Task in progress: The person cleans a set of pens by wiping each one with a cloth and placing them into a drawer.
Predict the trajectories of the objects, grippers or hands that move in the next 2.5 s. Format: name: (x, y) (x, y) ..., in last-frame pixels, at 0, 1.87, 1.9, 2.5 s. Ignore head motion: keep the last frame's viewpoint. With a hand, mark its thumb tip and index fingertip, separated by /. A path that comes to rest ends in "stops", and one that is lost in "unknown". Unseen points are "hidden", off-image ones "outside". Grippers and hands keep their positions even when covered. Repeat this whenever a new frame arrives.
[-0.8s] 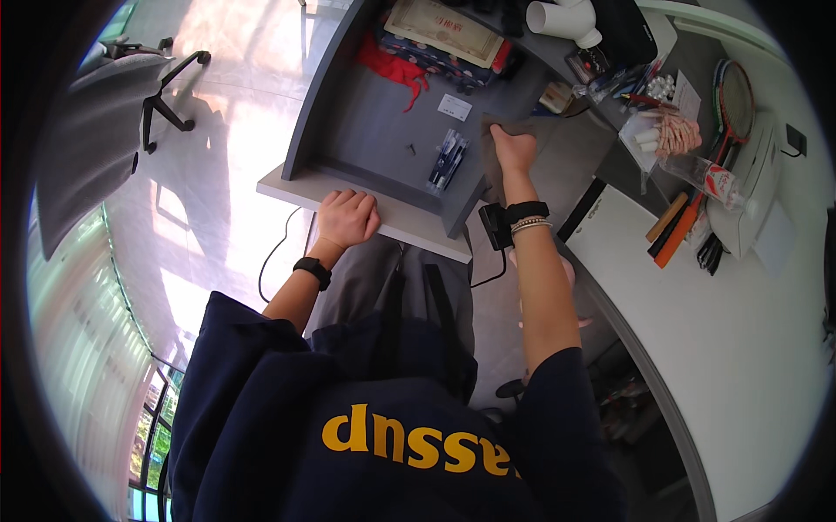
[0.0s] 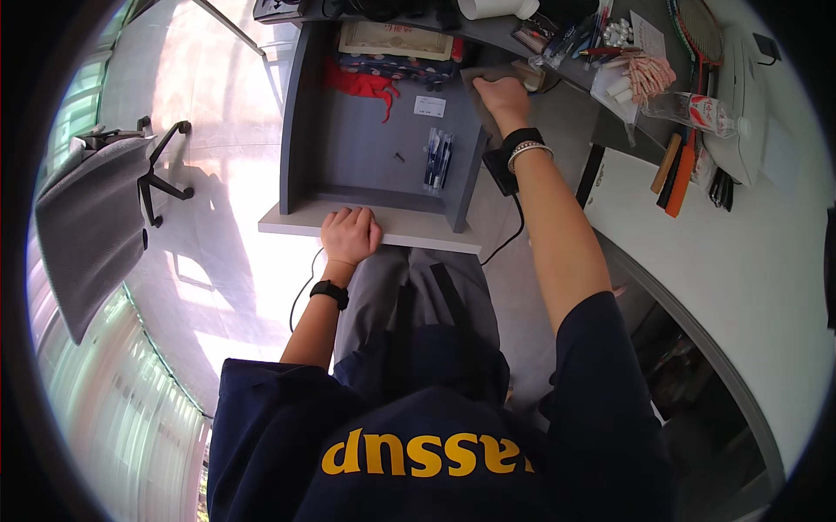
gray-brown cleaning cloth: (482, 93) (453, 212) (454, 213) (487, 236)
right hand: (475, 80)/(494, 92) (441, 232)/(442, 215) (443, 233)/(444, 216) (479, 224)/(475, 221)

